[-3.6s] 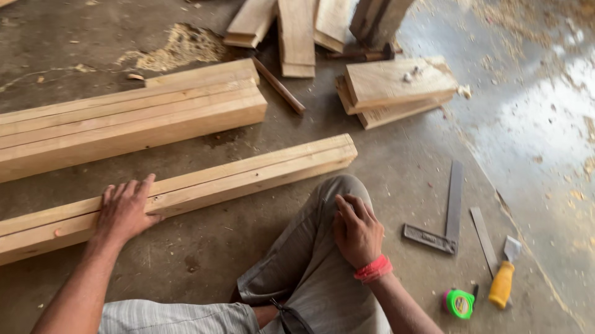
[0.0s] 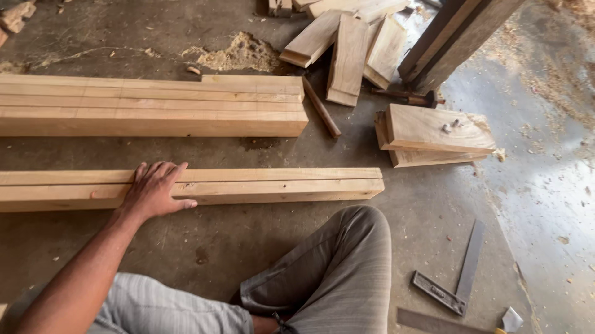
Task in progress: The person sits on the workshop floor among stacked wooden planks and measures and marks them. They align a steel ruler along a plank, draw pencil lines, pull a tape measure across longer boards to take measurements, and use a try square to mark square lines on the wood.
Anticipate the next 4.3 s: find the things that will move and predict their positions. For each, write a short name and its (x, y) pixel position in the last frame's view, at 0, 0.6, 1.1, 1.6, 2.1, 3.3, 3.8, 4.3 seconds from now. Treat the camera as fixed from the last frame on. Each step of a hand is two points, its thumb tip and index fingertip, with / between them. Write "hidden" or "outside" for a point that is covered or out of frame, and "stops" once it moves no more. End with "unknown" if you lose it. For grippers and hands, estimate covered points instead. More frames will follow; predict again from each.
steel ruler: (448, 325) (362, 170) (325, 99) (301, 109) (297, 106) (298, 96) stops
left hand: (195, 205)/(185, 162) (197, 198)/(186, 163) (233, 163)/(220, 136) (264, 143)/(255, 112) stops
right hand: (534, 293)/(527, 294) (407, 182)/(405, 177) (360, 106)/(367, 102) (333, 115)/(340, 113) (330, 113)/(336, 112) stops

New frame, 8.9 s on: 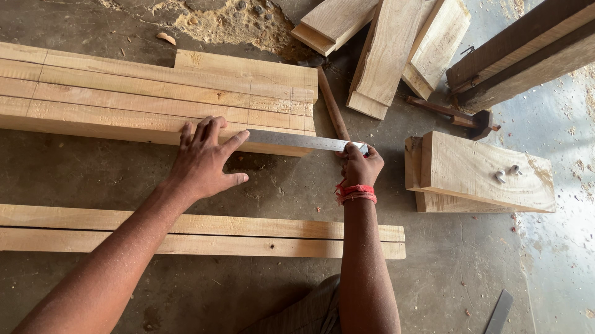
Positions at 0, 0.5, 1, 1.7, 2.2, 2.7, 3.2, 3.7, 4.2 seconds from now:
steel ruler: (307, 142) (307, 143) (311, 141) (405, 247) (403, 261) (399, 260) (406, 261) stops
red pencil: hidden hidden hidden (435, 295) (439, 296) (427, 294) (410, 295) stops
left hand: (244, 181)/(243, 134) (244, 182)/(242, 135) (246, 183)/(244, 133) (323, 303)/(311, 266) outside/(384, 272) stops
right hand: (349, 143)/(351, 143) (349, 144)/(350, 143) (356, 140)/(361, 139) (456, 254)/(459, 243) (445, 262)/(450, 251) (441, 259)/(441, 249) (416, 255)/(411, 259) stops

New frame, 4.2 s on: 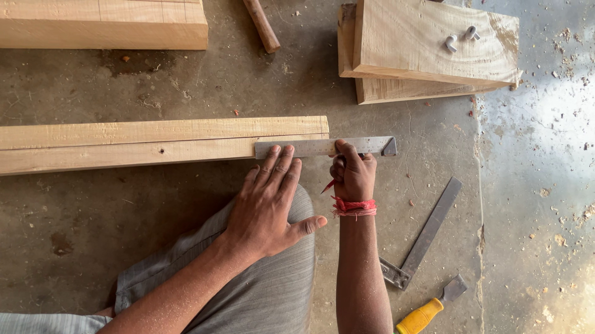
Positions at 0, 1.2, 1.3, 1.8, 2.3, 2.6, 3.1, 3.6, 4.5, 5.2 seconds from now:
red pencil: (333, 184) (332, 182) (333, 182) (332, 182) (332, 182) (332, 181) (331, 181) (332, 182) (356, 190) (266, 195)
left hand: (321, 223)/(294, 162) (320, 221)/(292, 160) (320, 221)/(292, 160) (319, 219)/(290, 160) (320, 220)/(290, 159) (319, 220)/(289, 159) (319, 220)/(288, 160) (320, 220)/(289, 160) (325, 221)/(291, 160) (315, 209)/(288, 163)
right hand: (343, 142)/(339, 149) (342, 140)/(339, 147) (342, 140)/(340, 147) (342, 140)/(340, 147) (341, 140)/(340, 147) (342, 140)/(340, 146) (340, 140)/(339, 147) (341, 140)/(339, 148) (368, 165)/(350, 162) (258, 192)/(256, 171)

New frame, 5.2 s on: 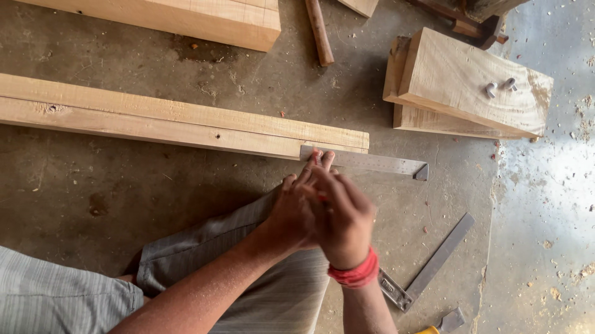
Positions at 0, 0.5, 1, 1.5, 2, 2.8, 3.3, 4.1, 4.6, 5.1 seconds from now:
steel ruler: (364, 162) (363, 161) (362, 160) (362, 160) (361, 160) (362, 161) (363, 164) (315, 54) outside outside
red pencil: (322, 196) (295, 159) (295, 159) (295, 154) (295, 153) (396, 176) (439, 186) (390, 137) (106, 75) outside
left hand: (351, 218)/(331, 171) (343, 213)/(335, 165) (347, 217)/(336, 164) (343, 207)/(334, 161) (347, 219)/(334, 161) (351, 227)/(326, 172) (355, 241)/(330, 171) (129, 263)/(109, 216) outside outside
right hand: (313, 192)/(318, 173) (291, 187)/(288, 165) (288, 184)/(288, 172) (288, 181)/(288, 163) (287, 180)/(288, 163) (418, 190)/(404, 184) (429, 172)/(422, 175) (376, 123)/(368, 103) (82, 73)/(78, 59) outside

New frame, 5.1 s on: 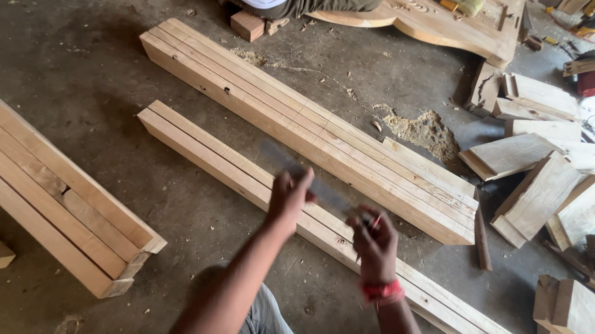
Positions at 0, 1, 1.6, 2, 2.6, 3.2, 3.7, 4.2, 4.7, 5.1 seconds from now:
steel ruler: (316, 186) (323, 151) (323, 151) (323, 150) (323, 149) (282, 115) (230, 130) (227, 147) (221, 148) (227, 146)
red pencil: (375, 223) (362, 175) (362, 172) (363, 171) (364, 169) hidden hidden hidden hidden hidden
bundle of four long wooden planks: (302, 130) (302, 130) (302, 130) (302, 130) (302, 130) (302, 130) (302, 130) (288, 119) (294, 124) (325, 135)
left hand: (309, 170)/(308, 178) (291, 128)/(289, 129) (290, 128)/(289, 130) (291, 128)/(289, 130) (291, 128)/(289, 129) (249, 91)/(249, 94) (240, 123)/(250, 126) (229, 138)/(246, 149) (224, 139)/(241, 152) (230, 136)/(246, 150)
right hand: (357, 222)/(358, 209) (354, 172)/(358, 166) (355, 172)/(357, 166) (355, 171)/(357, 167) (355, 170)/(356, 167) (320, 147)/(324, 134) (296, 170)/(305, 136) (310, 156)/(325, 107) (329, 171)/(342, 121) (364, 183)/(375, 134)

